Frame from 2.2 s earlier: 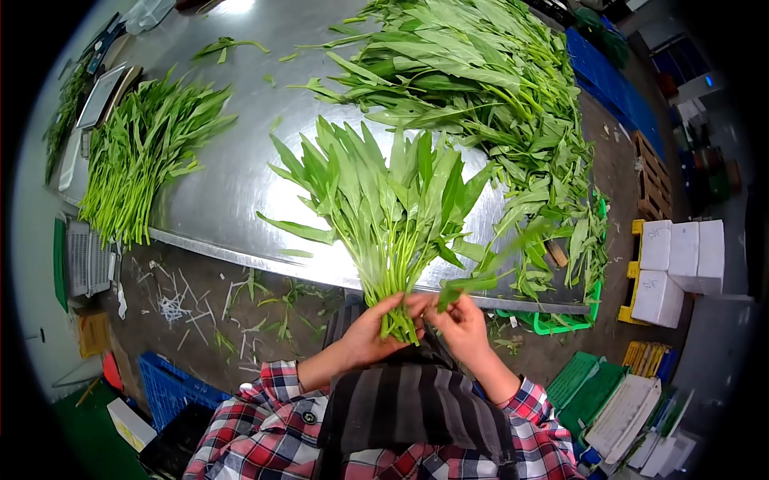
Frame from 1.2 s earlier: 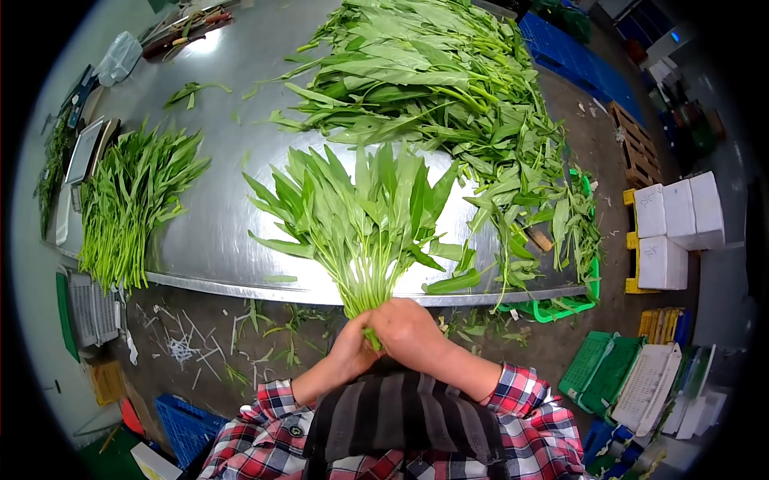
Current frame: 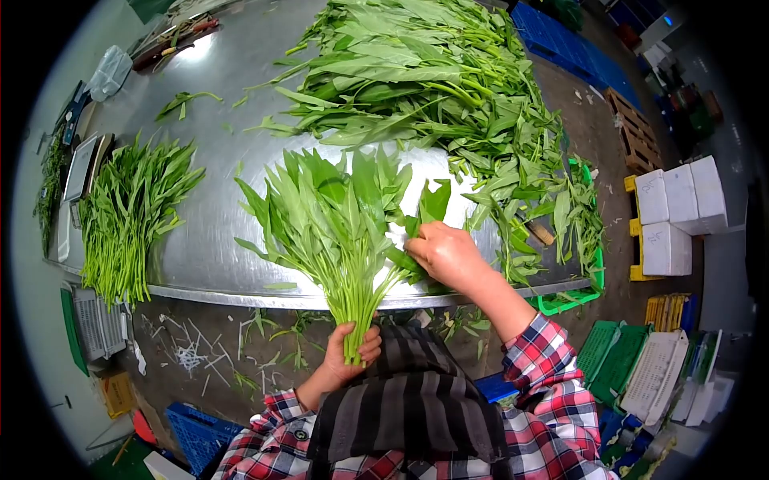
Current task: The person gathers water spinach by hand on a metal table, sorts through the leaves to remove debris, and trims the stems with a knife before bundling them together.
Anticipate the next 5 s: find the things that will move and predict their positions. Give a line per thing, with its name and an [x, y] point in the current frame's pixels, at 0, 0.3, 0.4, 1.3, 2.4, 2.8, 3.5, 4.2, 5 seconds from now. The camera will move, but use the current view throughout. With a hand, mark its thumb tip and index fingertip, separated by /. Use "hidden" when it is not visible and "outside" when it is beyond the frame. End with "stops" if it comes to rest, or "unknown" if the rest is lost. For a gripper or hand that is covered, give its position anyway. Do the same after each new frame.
bunch of water spinach: [340, 240] [339, 239] [338, 238] [337, 253] [348, 260] [343, 250] [352, 247] [378, 254] [383, 250]
left hand: [350, 323]/[374, 316] [348, 320]/[374, 316] [348, 321]/[373, 317] [361, 340]/[367, 335] [358, 339]/[368, 335] [364, 339]/[368, 326] [363, 338]/[366, 324] [356, 339]/[375, 332] [355, 335]/[368, 328]
right hand: [416, 253]/[414, 249] [407, 271]/[413, 269] [409, 272]/[415, 270] [394, 310]/[373, 291] [408, 313]/[398, 292] [371, 306]/[355, 288] [336, 321]/[320, 304] [394, 336]/[380, 313] [414, 357]/[405, 346]

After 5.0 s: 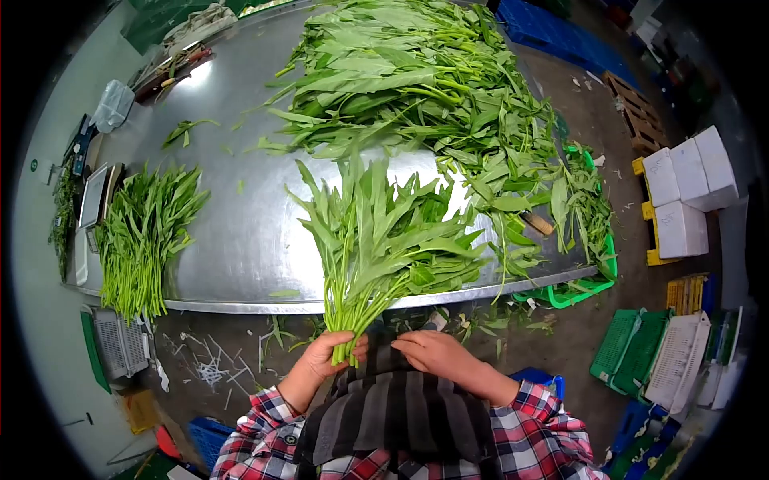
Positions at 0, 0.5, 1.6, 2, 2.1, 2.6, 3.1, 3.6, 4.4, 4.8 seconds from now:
bunch of water spinach: [373, 252] [296, 180] [241, 217] [359, 243] [364, 249] [360, 261] [357, 266] [339, 270] [343, 265] [350, 263]
left hand: [350, 334]/[364, 328] [301, 292]/[311, 270] [265, 311]/[281, 290] [318, 325]/[313, 306] [327, 339]/[321, 318] [365, 350]/[347, 330] [368, 342]/[368, 331] [380, 354]/[372, 330] [380, 350]/[378, 332] [387, 349]/[379, 331]
right hand: [409, 354]/[398, 343] [407, 351]/[393, 344] [400, 349]/[390, 341] [375, 348]/[367, 344] [364, 337]/[354, 345] [357, 323]/[345, 327] [367, 326]/[360, 323] [362, 325]/[360, 322] [332, 302]/[320, 293] [316, 291]/[312, 288]

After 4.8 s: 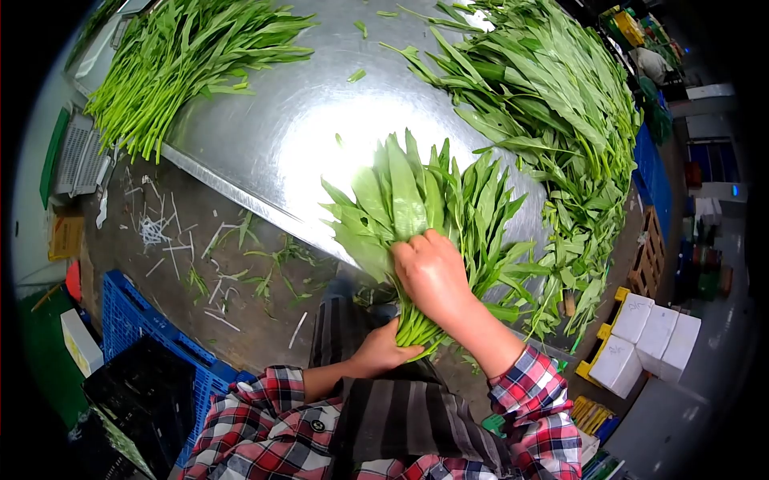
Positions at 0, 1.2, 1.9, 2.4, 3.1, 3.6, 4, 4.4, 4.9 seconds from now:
bunch of water spinach: [427, 240] [446, 248] [459, 250] [414, 211] [352, 195] [350, 205] [350, 206] [361, 209] [342, 202]
left hand: [420, 348]/[414, 323] [420, 356]/[423, 325] [396, 366]/[401, 322] [372, 319]/[342, 267] [348, 304]/[331, 280] [343, 303]/[328, 279] [343, 303]/[328, 277] [334, 305]/[319, 279] [304, 288]/[291, 255]
right hand: [404, 260]/[404, 257] [573, 291]/[588, 281] [431, 303]/[408, 292] [348, 309]/[351, 273] [374, 315]/[371, 287] [400, 261]/[413, 249] [395, 264]/[379, 245] [399, 280]/[396, 270] [539, 283]/[558, 263]

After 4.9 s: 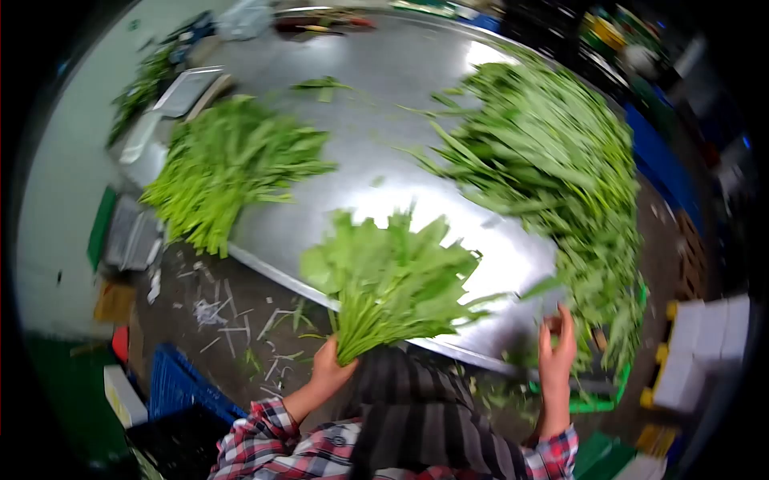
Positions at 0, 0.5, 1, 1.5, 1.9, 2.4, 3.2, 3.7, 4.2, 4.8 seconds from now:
bunch of water spinach: [379, 286] [287, 189] [310, 167] hidden hidden hidden hidden hidden hidden hidden
bunch of water spinach: hidden hidden hidden hidden hidden hidden hidden [572, 162] [548, 150] [545, 266]
curved knife with wooden handle: [598, 334] [598, 334] [598, 334] [596, 327] [633, 371] [652, 382] [619, 337] hidden hidden hidden
heap of loose leaf scraps: [598, 286] [598, 286] [598, 286] [598, 286] [618, 307] [637, 332] stops
left hand: [354, 355]/[342, 329] [243, 241]/[244, 207] [319, 246]/[307, 199] [497, 291]/[507, 249] [611, 296]/[612, 271] [566, 353]/[588, 320] [622, 353]/[618, 351] [574, 278]/[572, 272] [577, 197]/[583, 200] [627, 343]/[627, 312]
right hand: [547, 325]/[562, 304] [513, 325]/[512, 316] [523, 354]/[527, 342] [599, 346]/[610, 336] [638, 390]/[640, 384] [645, 402]/[642, 401] [628, 359]/[630, 351] [589, 203]/[608, 161] [578, 223]/[587, 198] [605, 317]/[601, 302]

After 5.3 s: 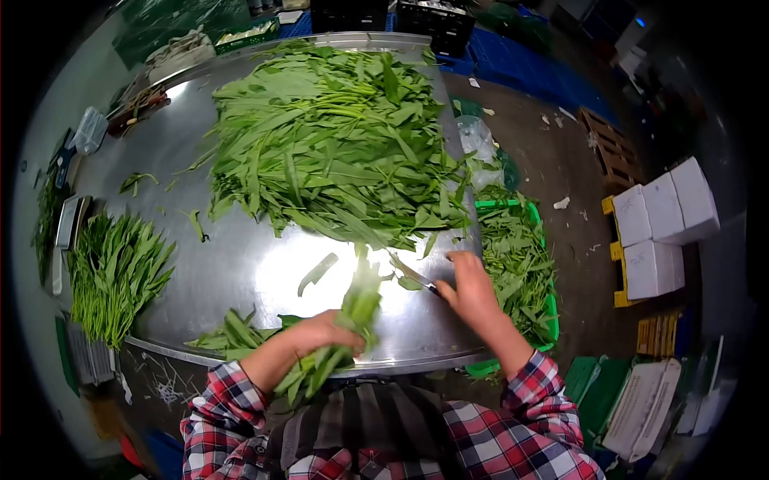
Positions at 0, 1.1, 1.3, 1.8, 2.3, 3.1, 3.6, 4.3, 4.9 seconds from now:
bunch of water spinach: [340, 330] [339, 309] [287, 311] [346, 275] [373, 274] [293, 311] [301, 299] [287, 313] [273, 326]
curved knife with wooden handle: [423, 282] [383, 284] [404, 292] [444, 303] stops
left hand: [363, 350]/[371, 346] [357, 311]/[347, 297] [312, 275]/[306, 265] [369, 247]/[348, 192] [381, 336]/[340, 270] [248, 326]/[274, 287] [253, 326]/[261, 278] [238, 337]/[241, 295] [226, 331]/[258, 309]
right hand: [436, 295]/[439, 271] [390, 294]/[393, 290] [416, 301]/[417, 289] [337, 311]/[329, 264] [369, 279]/[360, 259] [396, 278]/[402, 263] [428, 230]/[418, 230] [394, 303]/[384, 296] [337, 267]/[329, 270]

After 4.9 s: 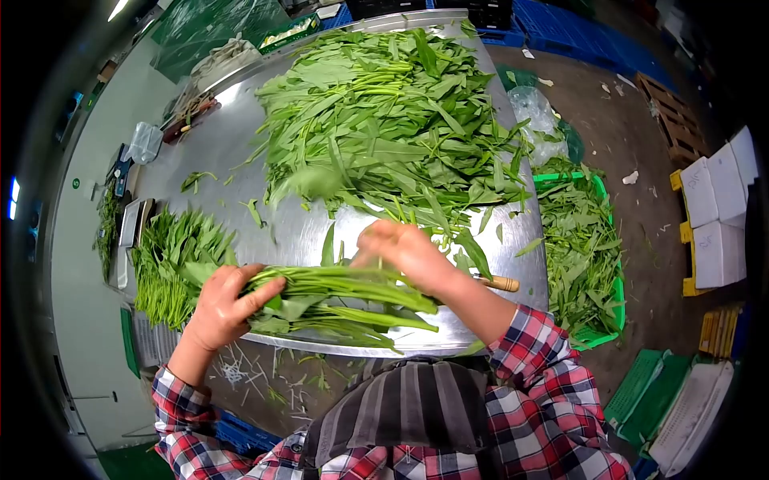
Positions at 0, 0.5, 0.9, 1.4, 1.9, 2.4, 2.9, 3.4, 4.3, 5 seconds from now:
bunch of water spinach: [306, 300] [310, 288] [310, 302] [309, 285] [307, 284] [313, 306] [315, 312] [324, 310] [354, 397] [269, 302]
left hand: [259, 303]/[285, 281] [252, 308]/[258, 266] [266, 315]/[274, 279] [278, 317]/[283, 281] [262, 325]/[273, 279] [277, 347]/[286, 324] [286, 357]/[337, 366] [305, 364]/[326, 340] [314, 422]/[327, 410] [195, 296]/[196, 277]
right hand: [367, 241]/[363, 245] [391, 268]/[381, 236] [470, 209]/[459, 217] [383, 295]/[373, 278] [411, 279]/[408, 275] [469, 257]/[467, 267] [359, 273]/[364, 257] [422, 258]/[428, 233] [383, 312]/[358, 285] [308, 339]/[314, 337]

